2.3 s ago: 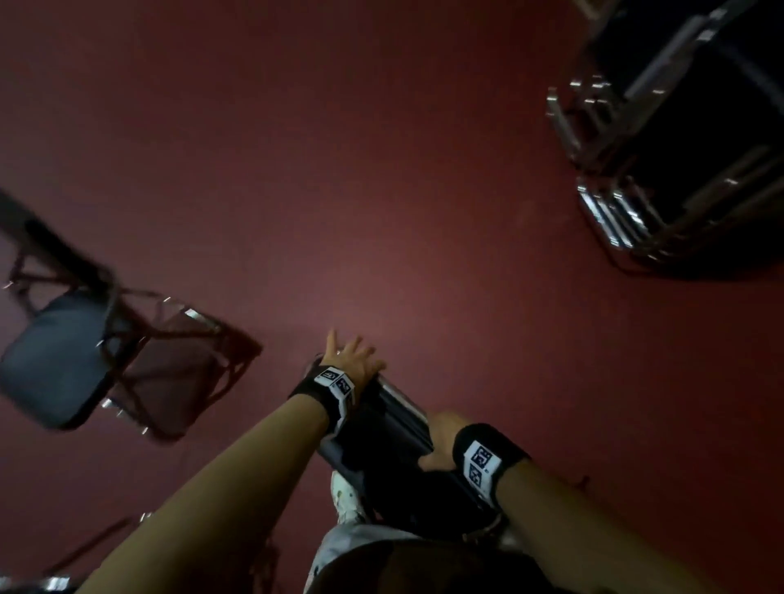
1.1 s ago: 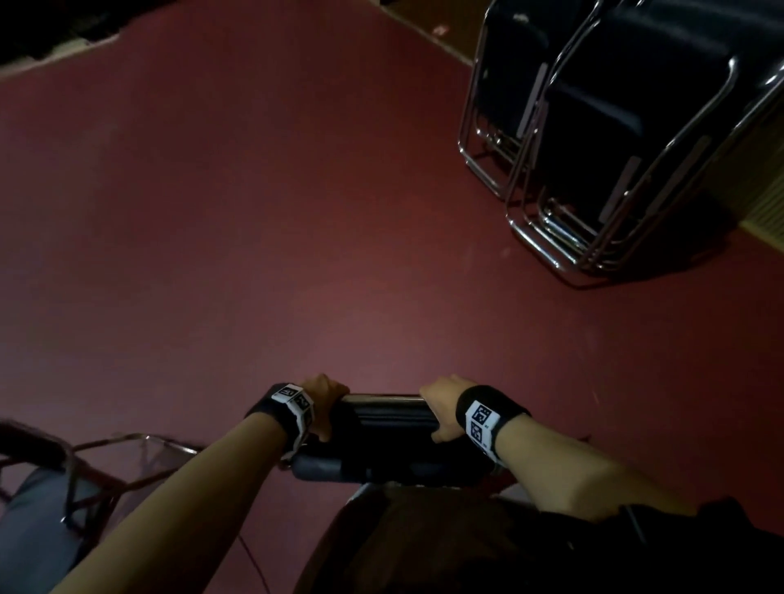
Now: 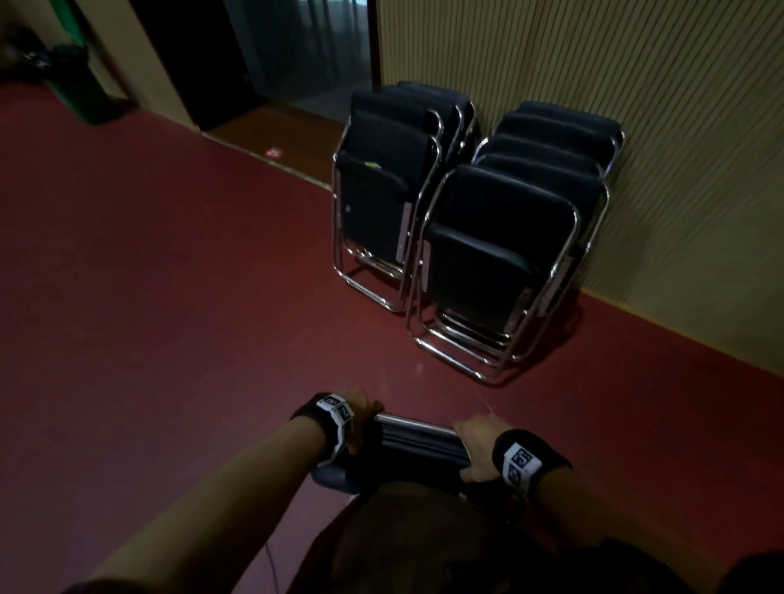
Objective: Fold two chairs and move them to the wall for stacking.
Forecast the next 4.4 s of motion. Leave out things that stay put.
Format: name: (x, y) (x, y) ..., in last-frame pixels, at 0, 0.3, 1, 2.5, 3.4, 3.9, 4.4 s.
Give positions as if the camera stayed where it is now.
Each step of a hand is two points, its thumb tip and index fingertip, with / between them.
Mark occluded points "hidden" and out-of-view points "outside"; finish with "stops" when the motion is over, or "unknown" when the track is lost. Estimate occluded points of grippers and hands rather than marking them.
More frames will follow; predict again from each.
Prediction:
black folding chair with chrome frame: (410, 456) (427, 410) (459, 285) (497, 236) hidden hidden hidden
left hand: (359, 450)/(377, 422) (383, 402)/(393, 376) (427, 263)/(442, 254) (549, 315)/(558, 305) outside outside unknown
right hand: (463, 469)/(463, 435) (474, 419)/(473, 390) (491, 293)/(499, 274) (606, 404)/(622, 418) outside outside unknown

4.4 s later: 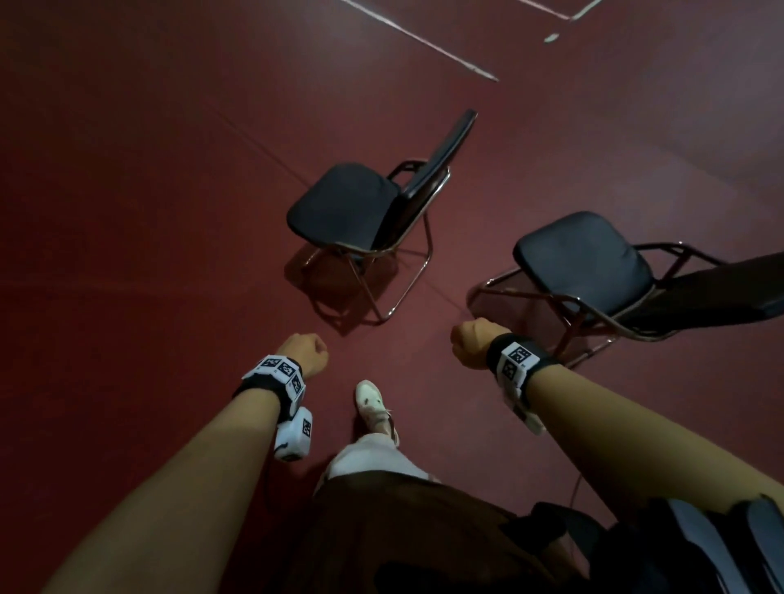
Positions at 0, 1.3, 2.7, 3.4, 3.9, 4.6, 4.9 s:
black folding chair with chrome frame: (374, 218) (373, 185) (351, 239) (340, 227) (334, 193) (318, 183) (319, 193)
left hand: (322, 351)/(324, 350) (341, 86)/(343, 116) (277, 178)/(256, 180) (268, 164)/(252, 164) (266, 111)/(257, 118) (272, 107)/(265, 127) (283, 110)/(276, 121)
right hand: (454, 345)/(459, 342) (312, 117)/(338, 133) (401, 218)/(430, 217) (381, 186)/(397, 197) (310, 111)/(326, 135) (280, 103)/(294, 121) (288, 114)/(303, 132)

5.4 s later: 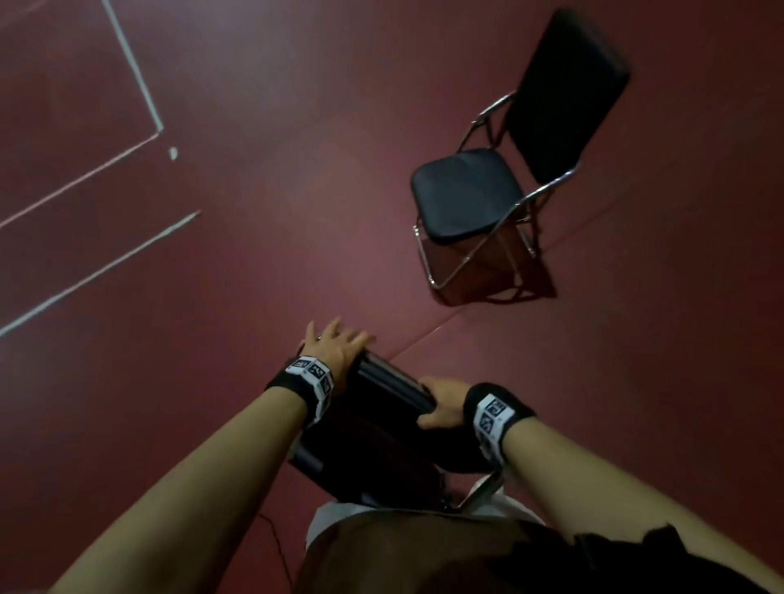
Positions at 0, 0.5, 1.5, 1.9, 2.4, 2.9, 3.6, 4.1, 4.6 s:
black folding chair with chrome frame: (382, 431) (464, 395) outside outside outside outside outside outside outside
left hand: (349, 377)/(369, 335) (459, 352)/(478, 338) outside outside outside outside outside outside outside
right hand: (418, 418)/(422, 388) (523, 432)/(527, 408) outside outside outside outside outside outside outside

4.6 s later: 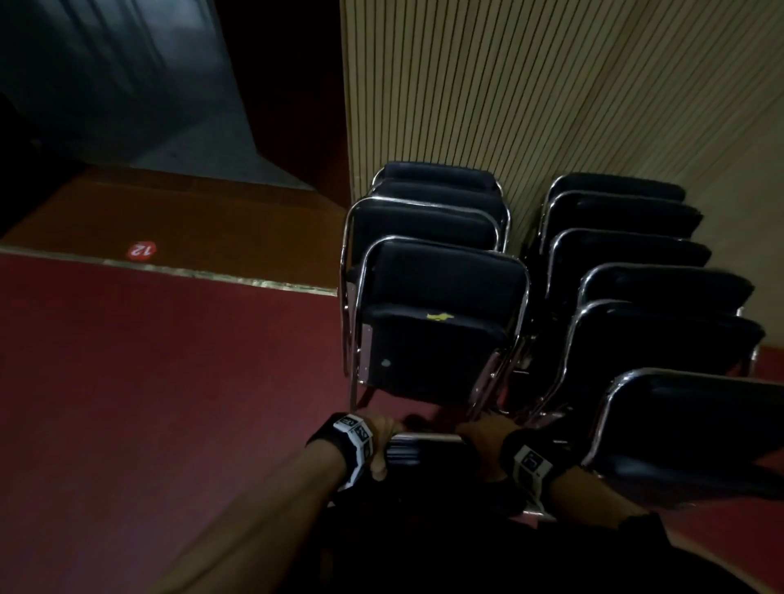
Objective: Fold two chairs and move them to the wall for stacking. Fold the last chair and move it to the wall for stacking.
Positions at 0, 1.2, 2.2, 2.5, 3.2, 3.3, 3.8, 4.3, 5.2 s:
black folding chair with chrome frame: (426, 468) (431, 334) (425, 334) (425, 334) hidden hidden hidden hidden hidden
left hand: (373, 473)/(396, 443) (373, 327)/(376, 292) (372, 406)/(373, 409) (423, 577)/(418, 567) outside outside unknown
right hand: (474, 469)/(465, 439) (473, 309)/(462, 271) (450, 450)/(453, 454) outside unknown

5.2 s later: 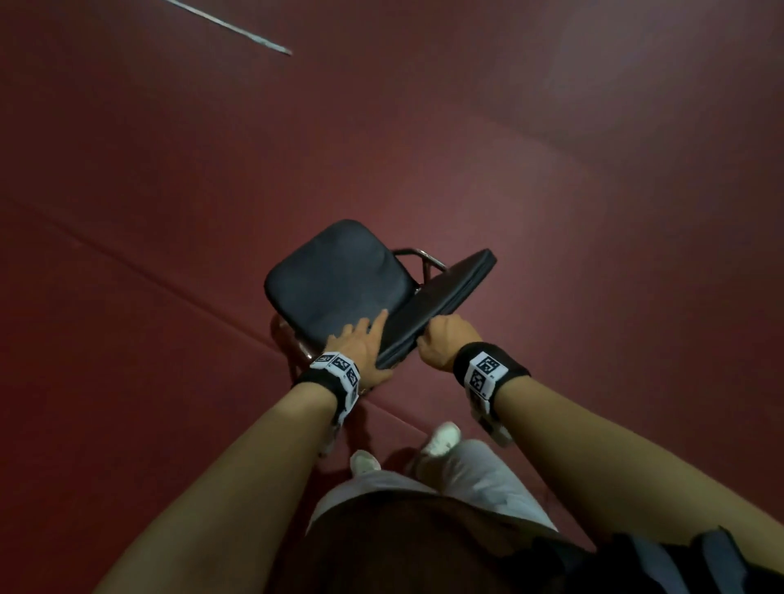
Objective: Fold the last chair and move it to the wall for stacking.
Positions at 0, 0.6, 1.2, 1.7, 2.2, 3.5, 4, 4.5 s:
black folding chair with chrome frame: (374, 300) (359, 283) (343, 287) (339, 291) (387, 299) (451, 413) (469, 427) (509, 424)
left hand: (392, 371)/(384, 309) (304, 242)/(291, 224) (284, 211)/(276, 214) (281, 229)/(281, 227) (355, 239)/(353, 234) (543, 386)/(599, 441) (589, 467)/(583, 497) (660, 432)/(646, 451)
right hand: (422, 335)/(424, 337) (380, 319)/(392, 320) (388, 332)/(411, 351) (386, 347)/(392, 366) (401, 318)/(389, 338) (492, 432)/(488, 447) (538, 468)/(575, 550) (600, 442)/(603, 482)

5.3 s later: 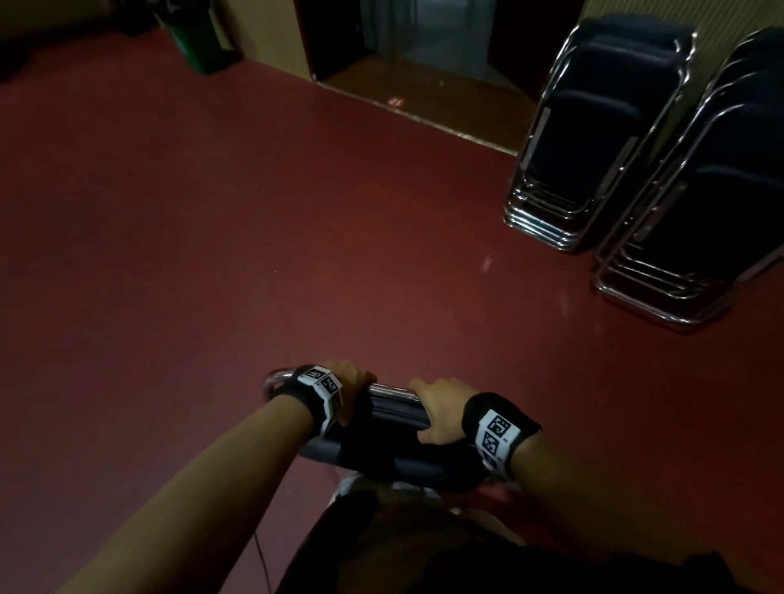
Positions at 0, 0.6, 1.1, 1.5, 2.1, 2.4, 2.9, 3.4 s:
black folding chair with chrome frame: (390, 431) (451, 269) (491, 209) (549, 165) (576, 129) (579, 121) (616, 103) (623, 90)
left hand: (351, 423)/(371, 392) (427, 253)/(443, 249) (464, 211)/(475, 205) (521, 163)/(538, 160) (553, 123)/(563, 123) (559, 118)/(570, 119) (605, 90)/(609, 85) (591, 80)/(591, 71)
right hand: (419, 434)/(416, 396) (483, 273)/(489, 261) (518, 202)/(523, 194) (575, 157)/(576, 149) (597, 130)/(596, 122) (604, 116)/(602, 111) (635, 98)/(630, 93) (646, 85)/(647, 70)

